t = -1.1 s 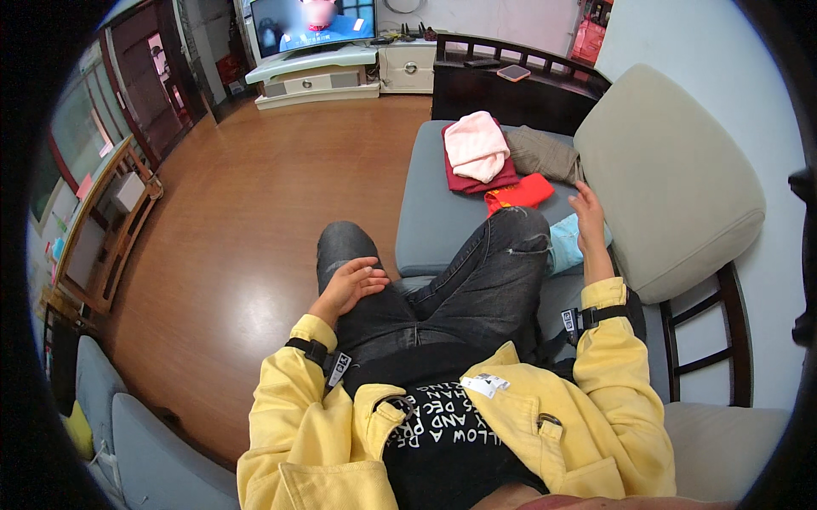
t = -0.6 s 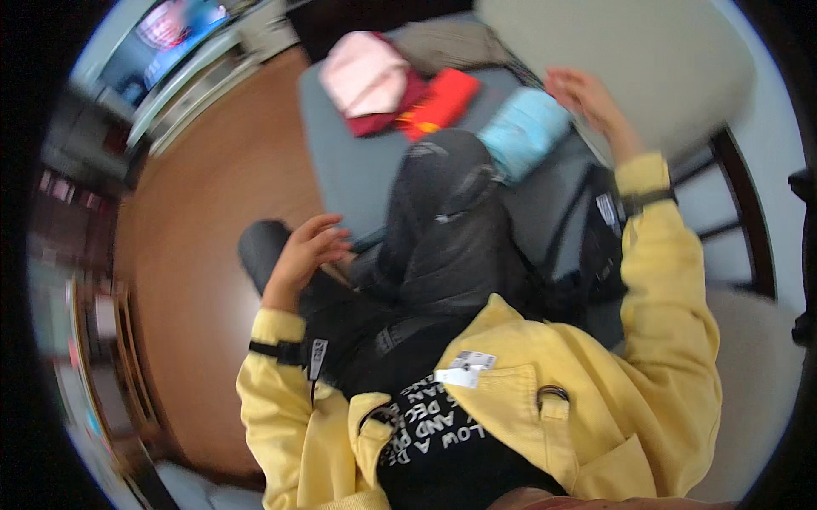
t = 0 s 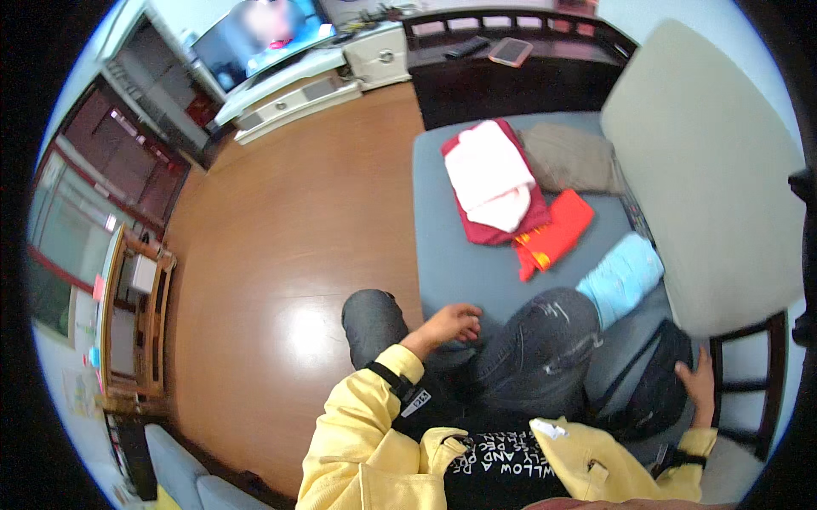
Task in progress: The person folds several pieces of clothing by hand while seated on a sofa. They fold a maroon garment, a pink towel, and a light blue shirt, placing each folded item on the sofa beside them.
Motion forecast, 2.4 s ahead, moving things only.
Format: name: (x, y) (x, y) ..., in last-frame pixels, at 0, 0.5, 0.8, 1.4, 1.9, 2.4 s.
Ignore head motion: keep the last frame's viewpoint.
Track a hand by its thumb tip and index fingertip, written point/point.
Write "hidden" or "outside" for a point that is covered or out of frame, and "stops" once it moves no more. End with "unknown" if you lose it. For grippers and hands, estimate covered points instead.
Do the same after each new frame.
black bag with strap: (656, 385) (650, 382) (652, 382) (701, 390) stops
left hand: (476, 320)/(480, 314) (483, 316)/(485, 314) stops
right hand: (677, 370)/(698, 348) (662, 389)/(685, 359) (669, 389)/(689, 359) (719, 384)/(734, 362) (704, 383)/(725, 352) (712, 399)/(724, 371)

